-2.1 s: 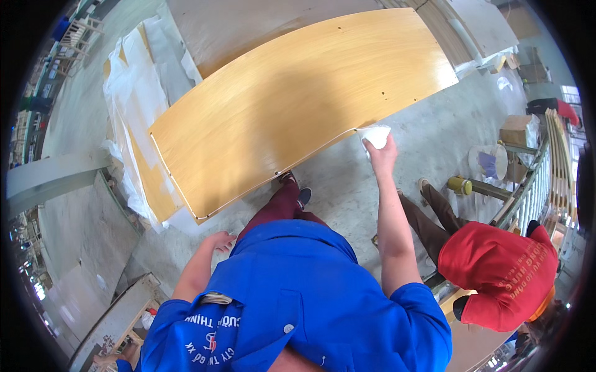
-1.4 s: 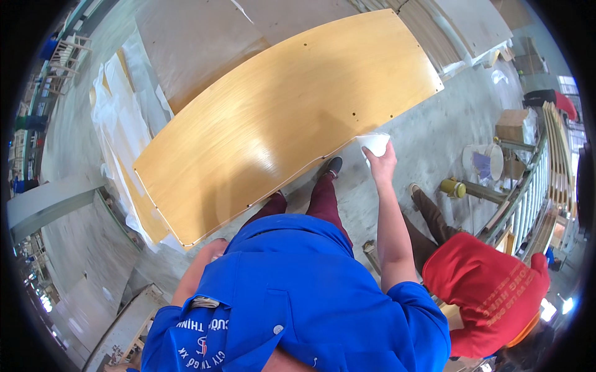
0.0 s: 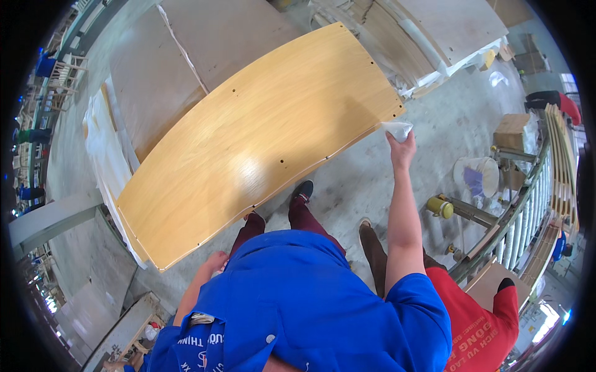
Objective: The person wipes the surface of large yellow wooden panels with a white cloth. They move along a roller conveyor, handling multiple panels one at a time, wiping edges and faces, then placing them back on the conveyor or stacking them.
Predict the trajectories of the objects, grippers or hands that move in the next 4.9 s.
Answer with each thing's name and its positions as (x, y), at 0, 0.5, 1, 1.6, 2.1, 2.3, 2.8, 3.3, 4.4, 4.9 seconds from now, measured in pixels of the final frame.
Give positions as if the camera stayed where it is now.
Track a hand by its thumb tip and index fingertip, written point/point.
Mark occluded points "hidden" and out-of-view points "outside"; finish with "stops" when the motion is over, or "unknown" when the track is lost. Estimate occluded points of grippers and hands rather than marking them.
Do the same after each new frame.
white cloth-like glue bag: (398, 130) (409, 122) (424, 126) (383, 42) (353, 21) (359, 26) (372, 41) (385, 57) (413, 104) (328, 84)
left hand: (231, 255)/(230, 259) (236, 254)/(234, 256) (237, 246)/(233, 249) (263, 238)/(262, 241) (277, 234)/(279, 241) (278, 232)/(280, 238) (273, 231)/(273, 236) (269, 229)/(268, 234) (262, 233)/(260, 237) (266, 250)/(266, 255)
right hand: (387, 131)/(400, 126) (400, 123)/(412, 118) (421, 119)/(422, 115) (379, 36)/(384, 35) (347, 24)/(356, 17) unknown

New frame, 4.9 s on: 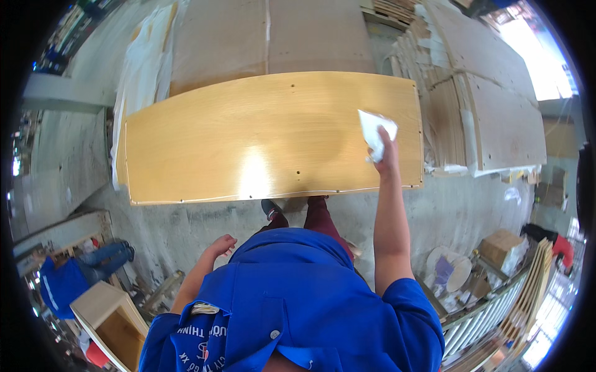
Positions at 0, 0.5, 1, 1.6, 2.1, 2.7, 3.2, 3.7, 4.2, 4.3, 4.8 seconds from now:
white cloth-like glue bag: (376, 130) (311, 82) (310, 93) (318, 157) (316, 172) (323, 187) (415, 244) (452, 272) (484, 269) (485, 268) (505, 271)
left hand: (239, 239)/(236, 242) (235, 261)/(235, 265) (232, 260)/(232, 263) (226, 251)/(225, 253) (225, 252)/(224, 253) (234, 238)/(229, 239) (326, 208)/(318, 205) (409, 216)/(403, 212) (476, 210)/(470, 207) (483, 220)/(478, 216) (506, 271)/(505, 268)
right hand: (381, 127)/(378, 122) (302, 85)/(315, 76) (302, 96)/(315, 85) (309, 162)/(322, 151) (308, 179)/(322, 165) (338, 186)/(326, 178) (425, 233)/(422, 228) (461, 268)/(467, 259) (488, 271)/(495, 262) (488, 271)/(495, 261) (504, 277)/(509, 269)

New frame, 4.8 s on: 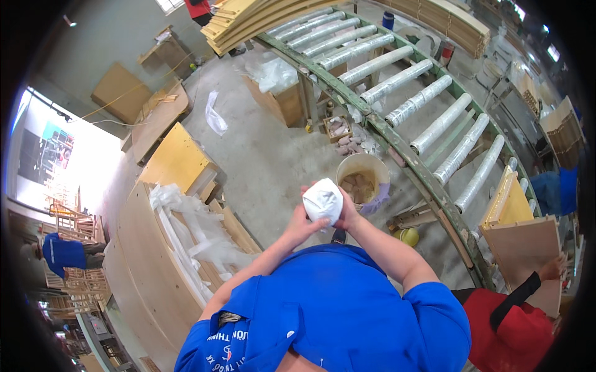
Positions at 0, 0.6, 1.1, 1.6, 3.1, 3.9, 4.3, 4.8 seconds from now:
white cloth-like glue bag: (323, 201) (304, 128) (337, 101) (335, 97) (336, 96) (332, 91) stops
left hand: (327, 221)/(319, 199) (305, 141)/(308, 134) (336, 111)/(337, 110) (334, 107)/(336, 106) (337, 102)/(338, 104) (329, 93)/(329, 98) (270, 84)/(272, 88) (225, 81)/(226, 85)
right hand: (333, 183)/(312, 184) (319, 140)/(314, 139) (345, 117)/(345, 118) (344, 111)/(347, 111) (352, 91)/(351, 89) (358, 110)/(360, 104) (316, 100)/(320, 104) (279, 83)/(280, 86)

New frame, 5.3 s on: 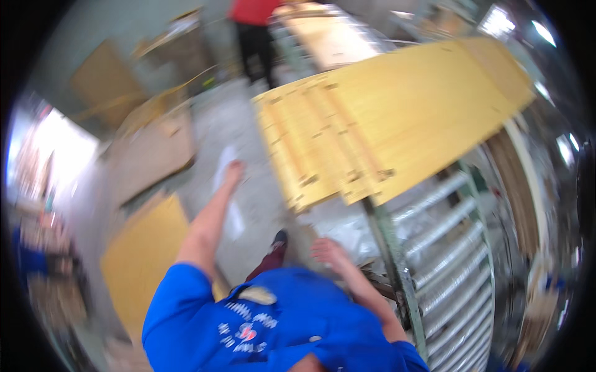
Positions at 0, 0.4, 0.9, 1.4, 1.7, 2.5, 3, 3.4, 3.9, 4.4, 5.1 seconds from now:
stack of curved yellow wooden panels: (405, 116) (415, 122) (417, 122) (432, 140) (446, 152) (456, 213) (457, 217) (465, 245) (473, 267) (478, 268) (483, 266)
left hand: (245, 162)/(247, 162) (270, 107)/(273, 108) (280, 114)/(284, 116) (288, 164)/(292, 167) (287, 213)/(291, 217) (322, 270)/(325, 273) (333, 286)/(333, 292) (347, 320)/(347, 326) (371, 348)/(365, 352) (488, 235)/(483, 229) (521, 196)/(512, 192)
right hand: (325, 237)/(314, 243) (318, 215)/(298, 212) (318, 215)/(303, 207) (341, 252)/(338, 247) (382, 291)/(375, 283) (480, 326)/(479, 319) (477, 322)/(472, 314) (486, 327)/(481, 323) (488, 346)/(482, 345) (484, 362)/(478, 363) (482, 366)/(478, 364)

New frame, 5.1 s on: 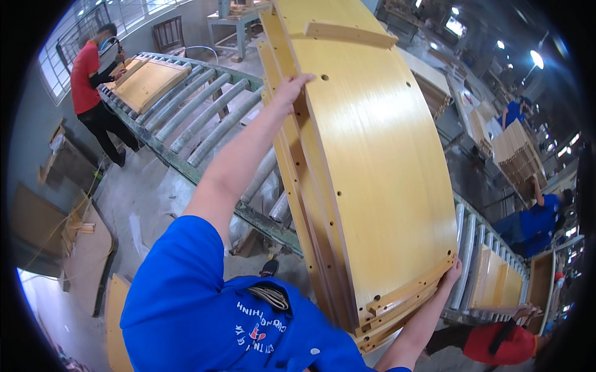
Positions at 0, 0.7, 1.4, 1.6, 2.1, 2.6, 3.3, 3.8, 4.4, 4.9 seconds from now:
stack of curved yellow wooden panels: (377, 167) (350, 183) (361, 179) (368, 181) (399, 193) (404, 176) (410, 169) (394, 177) (398, 192) (377, 197)
left hand: (315, 77)/(312, 83) (297, 85)/(304, 92) (324, 97)/(327, 99) (332, 101)/(333, 102) (347, 100)/(342, 96) (373, 130)/(369, 119) (279, 151)/(276, 143) (295, 132)/(292, 130) (285, 132)/(283, 129) (244, 171)/(235, 168)
right hand: (459, 255)/(453, 256) (345, 349)/(346, 335) (333, 353)/(346, 344) (343, 353)/(352, 345) (405, 340)/(408, 341) (447, 323)/(450, 325) (437, 297)/(433, 293) (438, 289)/(429, 283) (432, 287)/(421, 280) (429, 292)/(422, 283)

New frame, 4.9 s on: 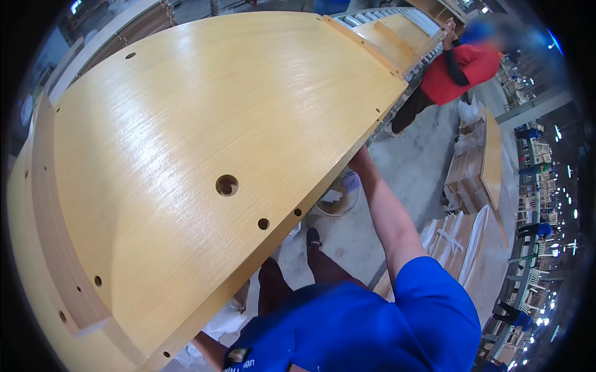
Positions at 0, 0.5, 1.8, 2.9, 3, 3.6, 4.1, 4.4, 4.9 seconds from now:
white cloth-like glue bag: hidden (363, 167) (357, 224) (387, 49) (368, 35) (335, 25) (348, 29) (365, 39) (397, 63)
stack of curved yellow wooden panels: (210, 139) (195, 157) (184, 142) stops
left hand: (152, 304)/(150, 308) (170, 303)/(165, 314) (299, 284)/(297, 281) (350, 100)/(350, 101) (349, 106)/(350, 107) (350, 109)/(347, 113) (350, 108)/(350, 110) (351, 106)/(349, 109) (349, 102)/(346, 107)
right hand: (357, 127)/(339, 128) (361, 168)/(350, 171) (367, 208)/(356, 207) (393, 42)/(380, 40) (372, 30)/(362, 30) (330, 20)/(328, 19) (341, 26)/(339, 23) (359, 38)/(358, 36) (392, 65)/(390, 62)

